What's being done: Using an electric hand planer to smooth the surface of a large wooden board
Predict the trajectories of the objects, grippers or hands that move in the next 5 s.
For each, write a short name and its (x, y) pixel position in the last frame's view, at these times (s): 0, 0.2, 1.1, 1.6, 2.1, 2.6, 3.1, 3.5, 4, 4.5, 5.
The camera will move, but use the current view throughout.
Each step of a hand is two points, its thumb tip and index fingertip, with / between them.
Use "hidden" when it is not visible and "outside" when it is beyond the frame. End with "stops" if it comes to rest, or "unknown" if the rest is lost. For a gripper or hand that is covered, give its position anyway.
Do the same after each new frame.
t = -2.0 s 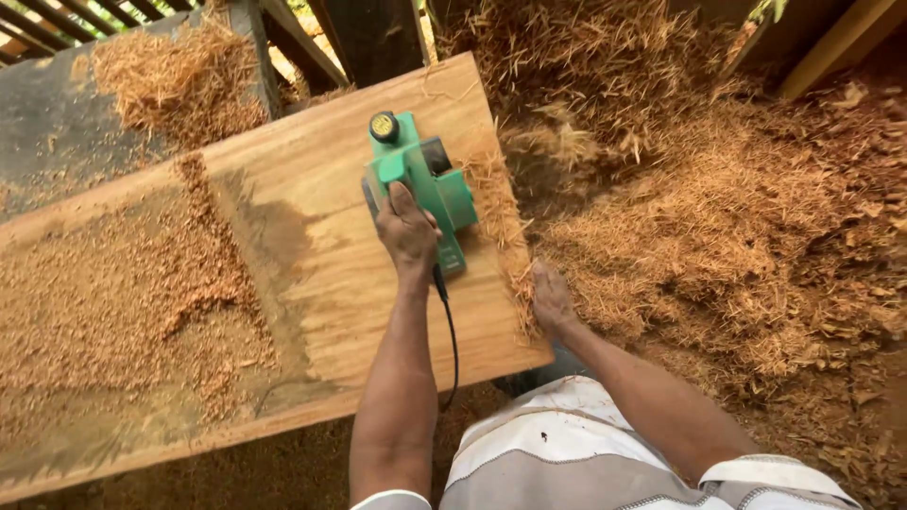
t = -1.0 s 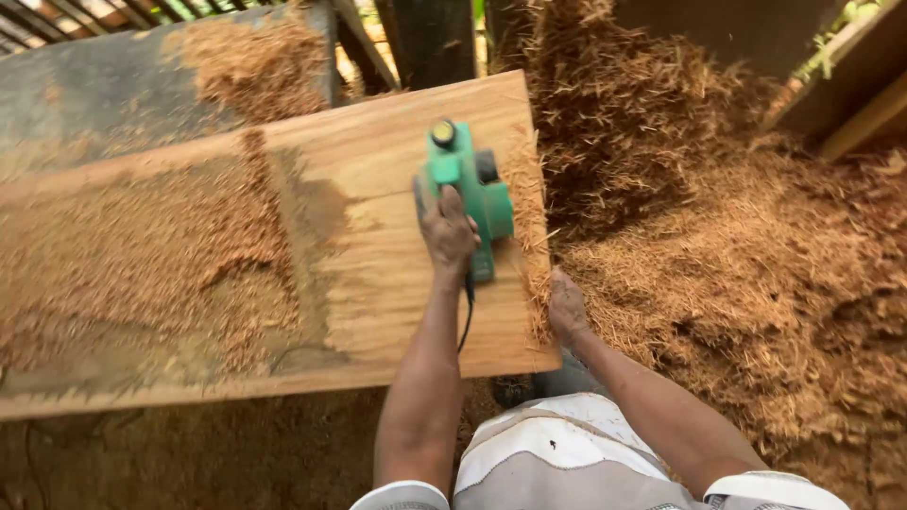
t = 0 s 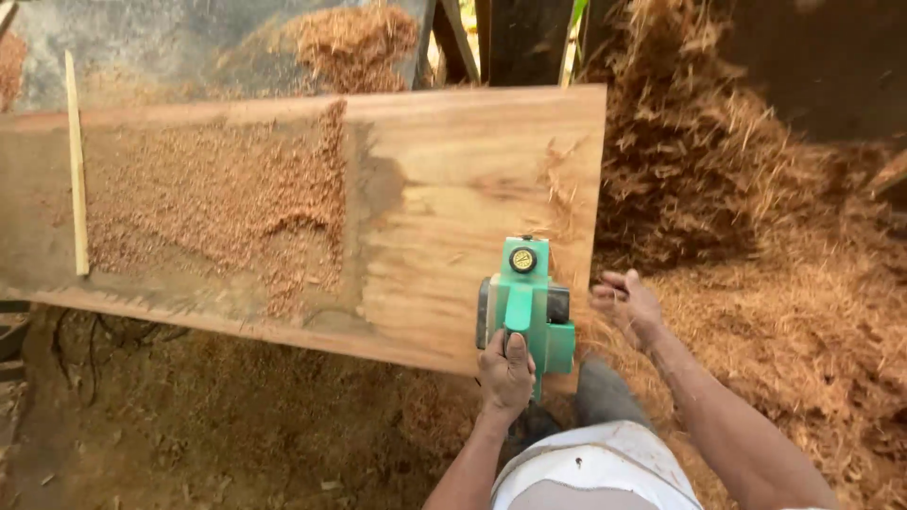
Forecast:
green electric hand planer: (522, 312) (532, 251) (531, 111) (485, 313) (471, 360) (480, 246) (498, 111) (497, 111) (500, 326) (488, 323) (499, 177)
left hand: (518, 331)/(526, 354) (527, 267)/(536, 293) (525, 103)/(535, 137) (472, 338)/(485, 363) (460, 405)/(471, 420) (469, 259)/(483, 287) (474, 101)/(490, 134) (474, 101)/(489, 130) (484, 357)/(497, 380) (470, 350)/(491, 372) (485, 175)/(497, 207)
right hand: (634, 268)/(605, 273) (663, 270)/(652, 277) (699, 308)/(677, 317) (585, 265)/(581, 258) (588, 264)/(587, 255) (579, 264)/(577, 258) (585, 268)/(586, 261) (585, 271)/(588, 262) (586, 260)/(588, 255) (596, 258)/(597, 254) (593, 284)/(596, 290)

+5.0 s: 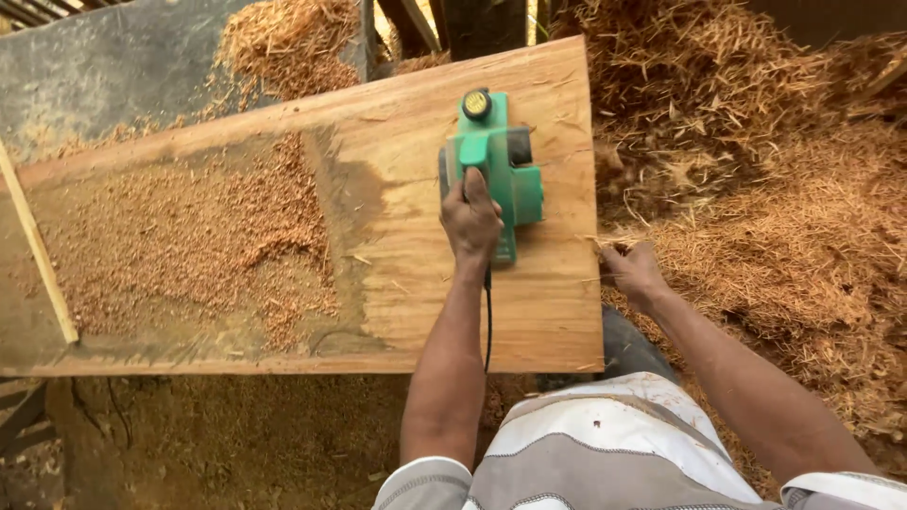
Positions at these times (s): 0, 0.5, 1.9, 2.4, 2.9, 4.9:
green electric hand planer: (486, 170) (477, 76) (492, 329) (484, 206) (452, 78) (475, 239)
left hand: (471, 172)/(490, 203) (452, 55)/(476, 89) (506, 354)/(508, 327) (475, 196)/(493, 209) (433, 54)/(454, 83) (465, 245)/(484, 229)
right hand: (601, 254)/(606, 257) (595, 247)/(590, 245) unknown

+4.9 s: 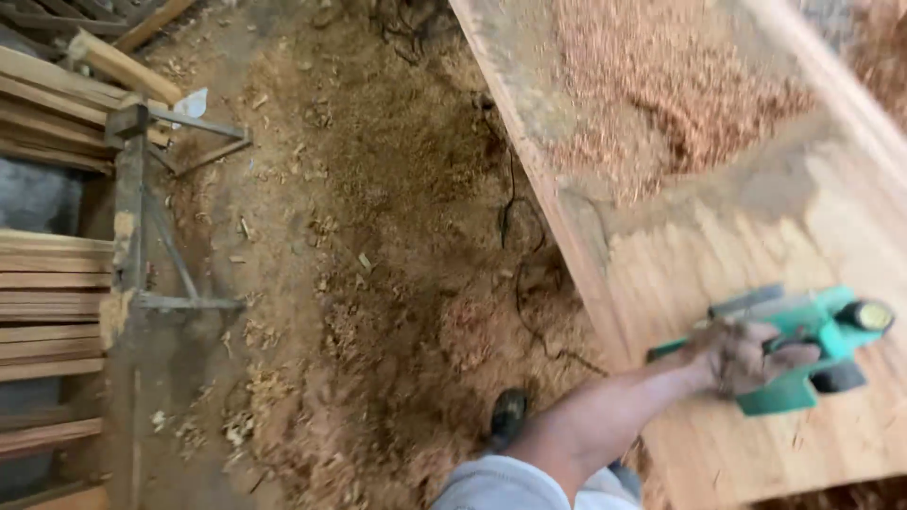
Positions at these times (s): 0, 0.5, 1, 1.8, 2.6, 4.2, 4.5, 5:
green electric hand planer: (787, 347) (786, 317) (780, 346) (595, 373) (843, 292) (648, 345) (810, 335) outside
left hand: (813, 349)/(774, 347) (800, 339)/(809, 294) (795, 345)/(776, 337) (571, 372)/(547, 386) (841, 269)/(802, 290) (622, 327)/(611, 336) (795, 316)/(766, 333) outside

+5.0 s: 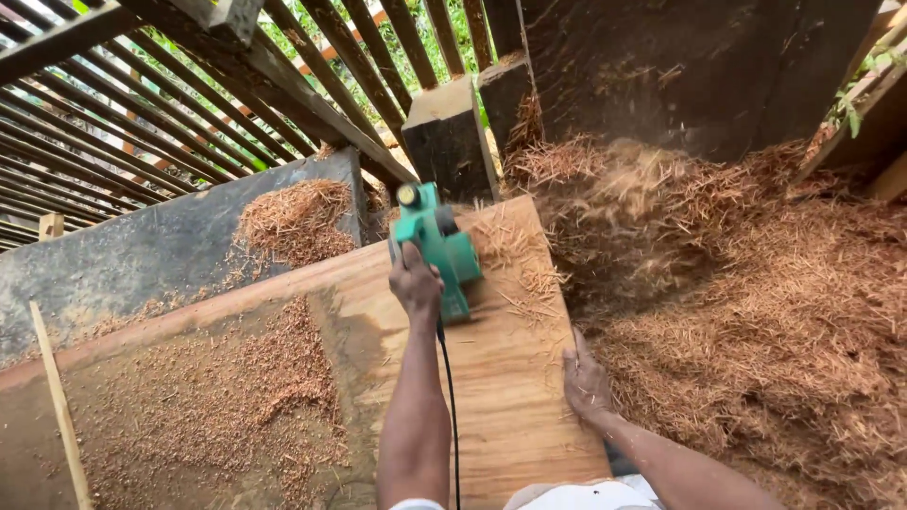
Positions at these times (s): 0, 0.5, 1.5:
green electric hand planer: (431, 249) (447, 329) (418, 468)
left hand: (404, 242)/(426, 260) (423, 324)/(445, 337) (399, 502)/(418, 509)

